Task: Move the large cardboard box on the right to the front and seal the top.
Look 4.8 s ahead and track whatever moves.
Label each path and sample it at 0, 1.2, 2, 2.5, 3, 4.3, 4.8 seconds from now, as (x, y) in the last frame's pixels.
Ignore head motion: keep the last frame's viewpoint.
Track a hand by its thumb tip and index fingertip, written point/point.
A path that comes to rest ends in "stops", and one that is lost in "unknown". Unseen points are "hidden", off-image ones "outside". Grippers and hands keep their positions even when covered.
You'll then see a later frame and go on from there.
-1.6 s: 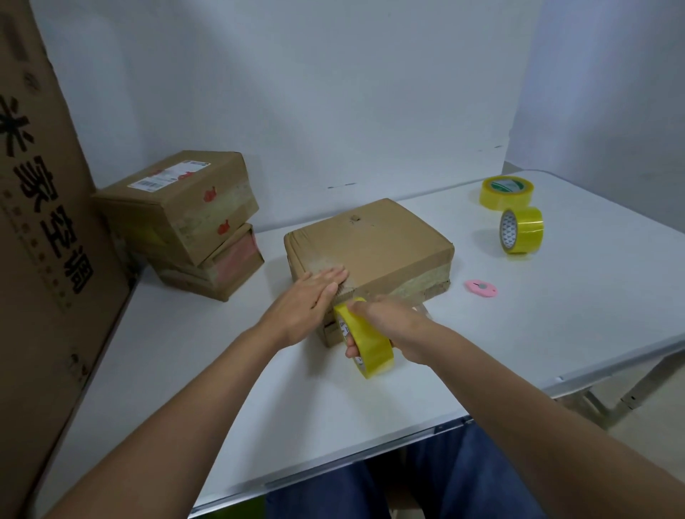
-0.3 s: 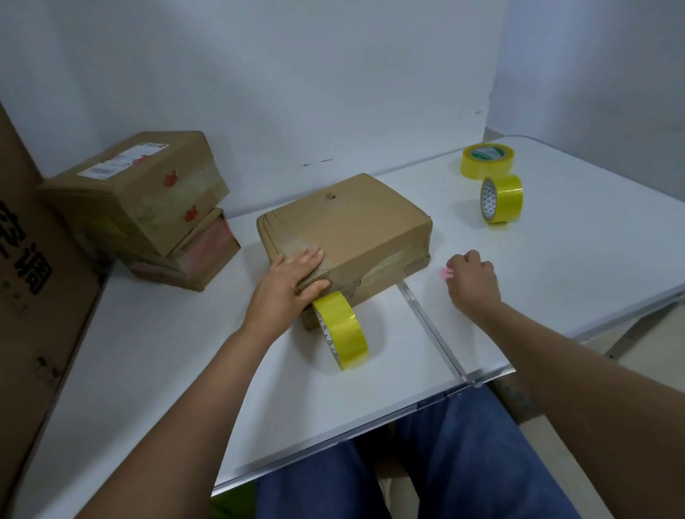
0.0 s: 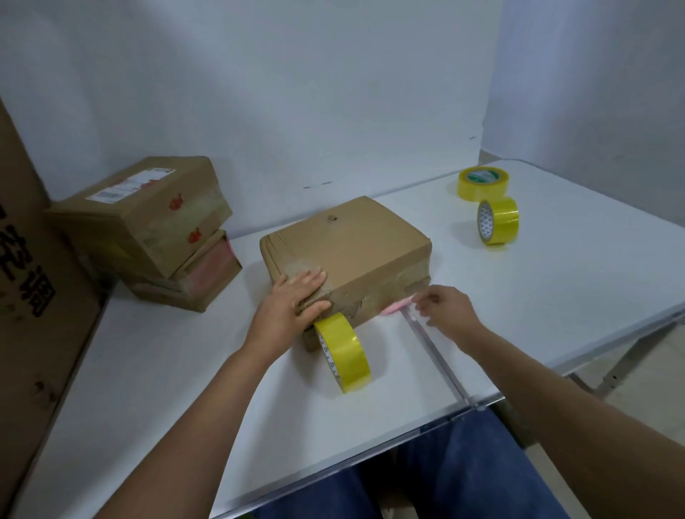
large brown cardboard box: (347, 263) (350, 259) (357, 249) stops
yellow tape roll: (342, 352) (342, 352) (325, 332) (322, 348) (316, 352) stops
small pink cutter: (398, 305) (328, 250) (316, 243) (318, 242) (334, 238) (327, 239) (358, 235)
left hand: (329, 300)/(324, 269) (278, 284)/(288, 299) (325, 298)/(329, 304) (323, 304)/(328, 323) (314, 308)/(322, 312) stops
right hand: (434, 307)/(417, 307) (336, 254)/(317, 252) (305, 277)/(311, 258) (305, 279)/(312, 258) (337, 243)/(329, 234) (321, 240)/(321, 241) (316, 257)/(304, 241)

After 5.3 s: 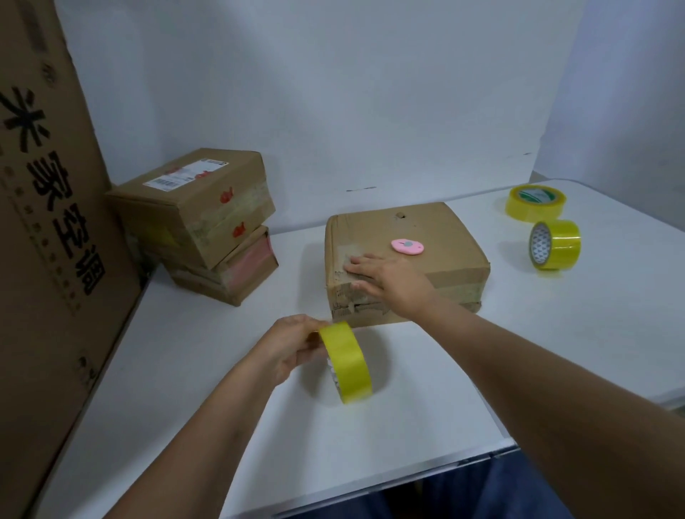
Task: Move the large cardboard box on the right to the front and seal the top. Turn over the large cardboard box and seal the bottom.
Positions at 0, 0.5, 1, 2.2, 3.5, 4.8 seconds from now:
large brown cardboard box: (405, 262) (405, 262) (405, 262) (405, 262) (405, 262) (378, 274)
yellow tape roll: (346, 362) (271, 307) stops
left hand: (331, 324)/(328, 326) (253, 339)/(238, 336) (309, 297)/(310, 298) (355, 302)/(364, 307) (358, 279)/(355, 257) (350, 304)/(400, 278)
right hand: (354, 279)/(345, 263) (354, 279)/(346, 262) (354, 279)/(345, 265) (357, 276)/(345, 264) (378, 273)/(367, 261) (506, 311)/(495, 307)

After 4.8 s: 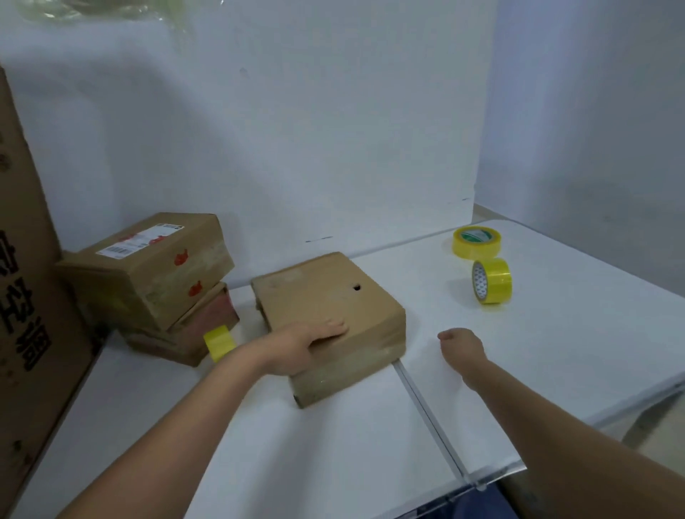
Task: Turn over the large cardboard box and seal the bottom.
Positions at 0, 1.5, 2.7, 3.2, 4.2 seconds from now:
large brown cardboard box: (330, 323) (330, 323) (333, 339) stops
left hand: (302, 356)/(349, 325) (365, 334)/(350, 312) (322, 374)/(322, 324) (324, 369)/(324, 328) (293, 347)/(289, 313)
right hand: (454, 347)/(445, 344) (408, 312)/(385, 293) (364, 344)/(330, 335) (365, 357)/(329, 338) (381, 346)/(354, 308)

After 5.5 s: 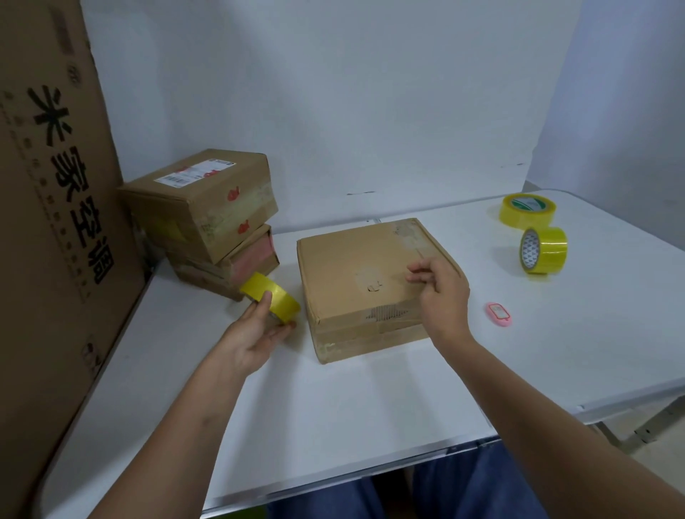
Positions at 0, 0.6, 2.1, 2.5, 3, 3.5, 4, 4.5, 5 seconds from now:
yellow tape roll: (270, 299) (295, 225) (381, 259) (381, 260) (385, 259) (383, 260) (374, 268) (366, 267) (361, 271)
left hand: (272, 293)/(275, 290) (303, 249)/(311, 233) (357, 239)/(357, 246) (372, 255)/(364, 233) (368, 248)/(370, 243) (360, 251)/(363, 257) (341, 252)/(360, 212) (330, 254)/(362, 215) (322, 262)/(364, 217)
right hand: (437, 295)/(412, 271) (345, 246)/(329, 256) (378, 255)/(372, 242) (381, 259)/(369, 244) (377, 260)/(375, 247) (379, 274)/(374, 252) (375, 241)/(363, 251) (377, 269)/(363, 271) (361, 263)/(349, 255)

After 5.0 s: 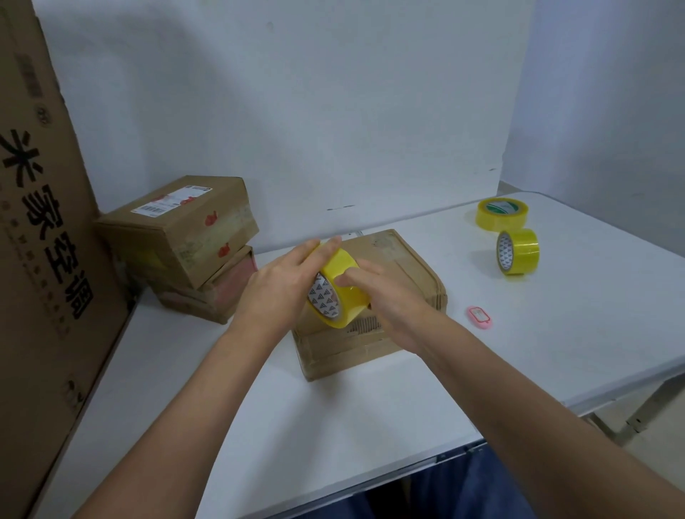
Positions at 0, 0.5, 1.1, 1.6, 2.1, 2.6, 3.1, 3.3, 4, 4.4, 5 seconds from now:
yellow tape roll: (336, 288) (335, 282) (369, 314) (375, 318) (377, 318) (374, 310) (351, 270) (357, 274) (362, 265) (369, 256) (382, 278)
left hand: (299, 281)/(335, 236) (299, 269)/(312, 235) (371, 299)/(374, 314) (372, 305)/(378, 315) (357, 321)/(386, 312) (358, 297)/(379, 300) (341, 256)/(356, 253) (334, 261)/(329, 235) (316, 276)/(318, 267) (338, 257)/(332, 261) (365, 239)/(361, 241)
right hand: (334, 281)/(323, 274) (340, 269)/(333, 273) (370, 232)/(357, 245) (378, 235)/(362, 243) (376, 232)/(357, 237) (381, 226)/(371, 225) (332, 286)/(347, 255) (336, 285)/(352, 258) (335, 283)/(350, 257) (339, 277)/(355, 252) (354, 263)/(383, 260)

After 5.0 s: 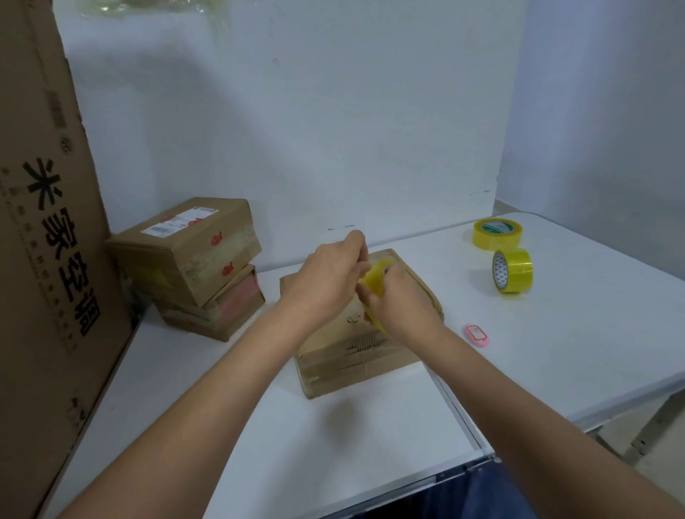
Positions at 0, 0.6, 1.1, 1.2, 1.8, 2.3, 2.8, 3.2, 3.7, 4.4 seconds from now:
yellow tape roll: (380, 294) (389, 316) (399, 394) (393, 389) (380, 377) (380, 383) (379, 383) (380, 382) (380, 381) (376, 394)
left hand: (364, 257)/(360, 260) (362, 250)/(344, 229) (350, 279)/(334, 266) (345, 279)/(329, 267) (340, 287)/(328, 278) (343, 294)/(335, 286) (341, 293)/(333, 273) (341, 295)/(353, 288) (359, 318)/(364, 300) (366, 335)/(362, 306)
right hand: (353, 280)/(382, 277) (354, 287)/(359, 303) (374, 337)/(374, 378) (370, 337)/(370, 376) (364, 334)/(356, 363) (364, 338)/(358, 368) (364, 338)/(358, 365) (365, 336)/(356, 364) (363, 338)/(355, 362) (374, 346)/(364, 373)

